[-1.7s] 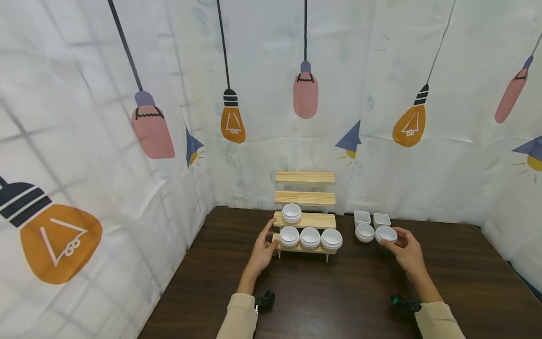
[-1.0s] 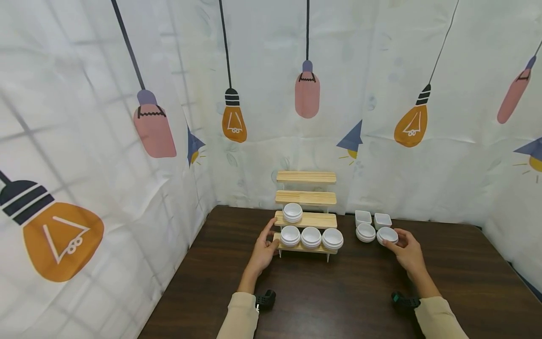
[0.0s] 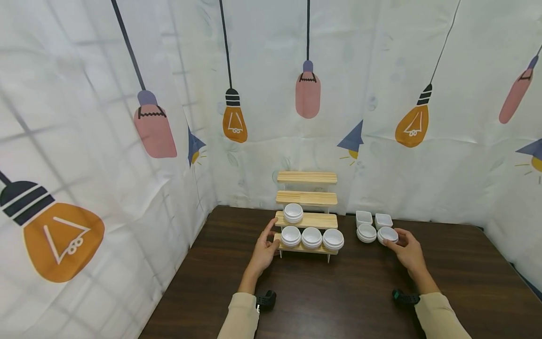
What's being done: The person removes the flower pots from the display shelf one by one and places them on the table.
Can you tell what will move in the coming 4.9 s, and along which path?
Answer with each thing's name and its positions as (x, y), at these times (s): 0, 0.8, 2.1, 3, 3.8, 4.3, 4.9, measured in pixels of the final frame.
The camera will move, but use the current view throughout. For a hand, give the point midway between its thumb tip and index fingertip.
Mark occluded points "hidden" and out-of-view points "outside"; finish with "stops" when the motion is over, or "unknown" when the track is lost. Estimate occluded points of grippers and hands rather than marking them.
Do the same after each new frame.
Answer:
right hand: (384, 236) (384, 236) (389, 231) (347, 221) (315, 214) (302, 212) (294, 211)

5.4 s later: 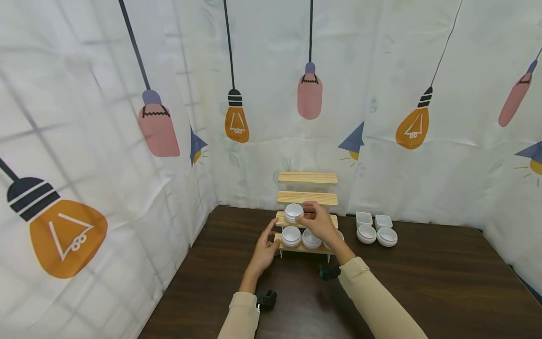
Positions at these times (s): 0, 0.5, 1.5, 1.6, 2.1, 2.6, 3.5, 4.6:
round white flower pot: (294, 213) (294, 214) (294, 213) (294, 213) (294, 213) (296, 212) (301, 211) (312, 214)
right hand: (291, 212) (288, 213) (287, 213) (287, 213) (288, 214) (289, 213) (294, 212) (305, 216)

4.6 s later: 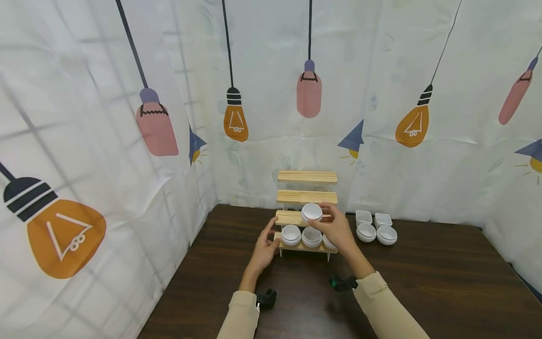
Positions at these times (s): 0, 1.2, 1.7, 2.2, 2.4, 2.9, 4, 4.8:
round white flower pot: (312, 213) (325, 221) (331, 223) (340, 225) (344, 226) (350, 227) (358, 227) (361, 230)
right hand: (305, 215) (319, 223) (325, 226) (335, 227) (338, 228) (345, 229) (355, 227) (358, 232)

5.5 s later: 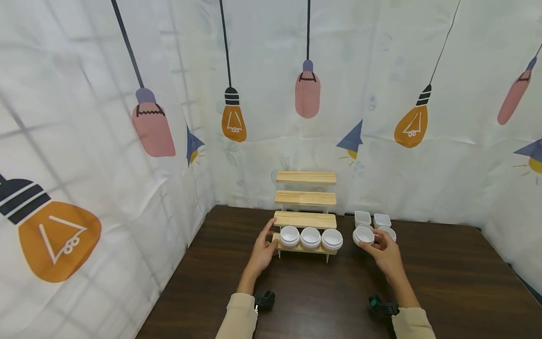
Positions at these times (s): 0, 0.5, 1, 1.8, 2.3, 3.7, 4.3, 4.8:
round white flower pot: (363, 236) (364, 241) (365, 245) (367, 249) stops
right hand: (361, 239) (359, 242) (361, 246) (362, 251) (362, 251) (367, 247) (355, 239) (335, 240)

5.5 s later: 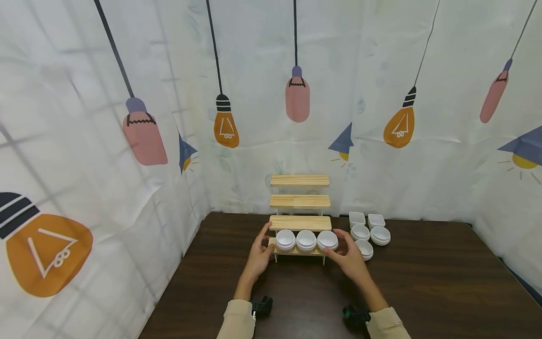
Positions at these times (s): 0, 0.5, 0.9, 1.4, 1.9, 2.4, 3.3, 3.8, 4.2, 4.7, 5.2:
round white flower pot: (328, 241) (328, 241) (328, 241) (329, 242) (330, 243) (332, 244) (334, 244) (340, 243) (347, 241) (354, 240) (360, 240)
right hand: (322, 242) (321, 243) (321, 243) (322, 244) (324, 245) (325, 246) (328, 246) (334, 245) (341, 242) (347, 240) (354, 240)

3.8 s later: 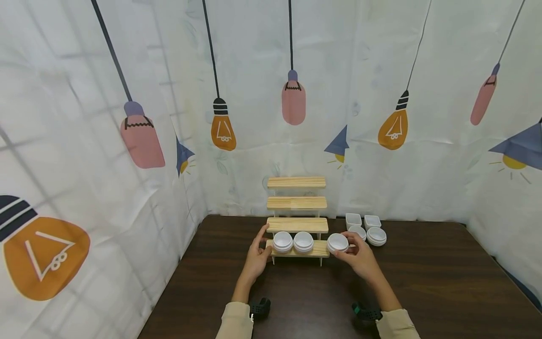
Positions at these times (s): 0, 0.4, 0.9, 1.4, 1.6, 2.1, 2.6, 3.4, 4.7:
round white flower pot: (337, 244) (344, 241) (350, 241) (356, 240) (359, 240) (363, 240) (366, 240) (371, 241) (379, 245)
right hand: (331, 246) (338, 243) (344, 241) (350, 240) (352, 241) (357, 240) (360, 240) (364, 241) (373, 246)

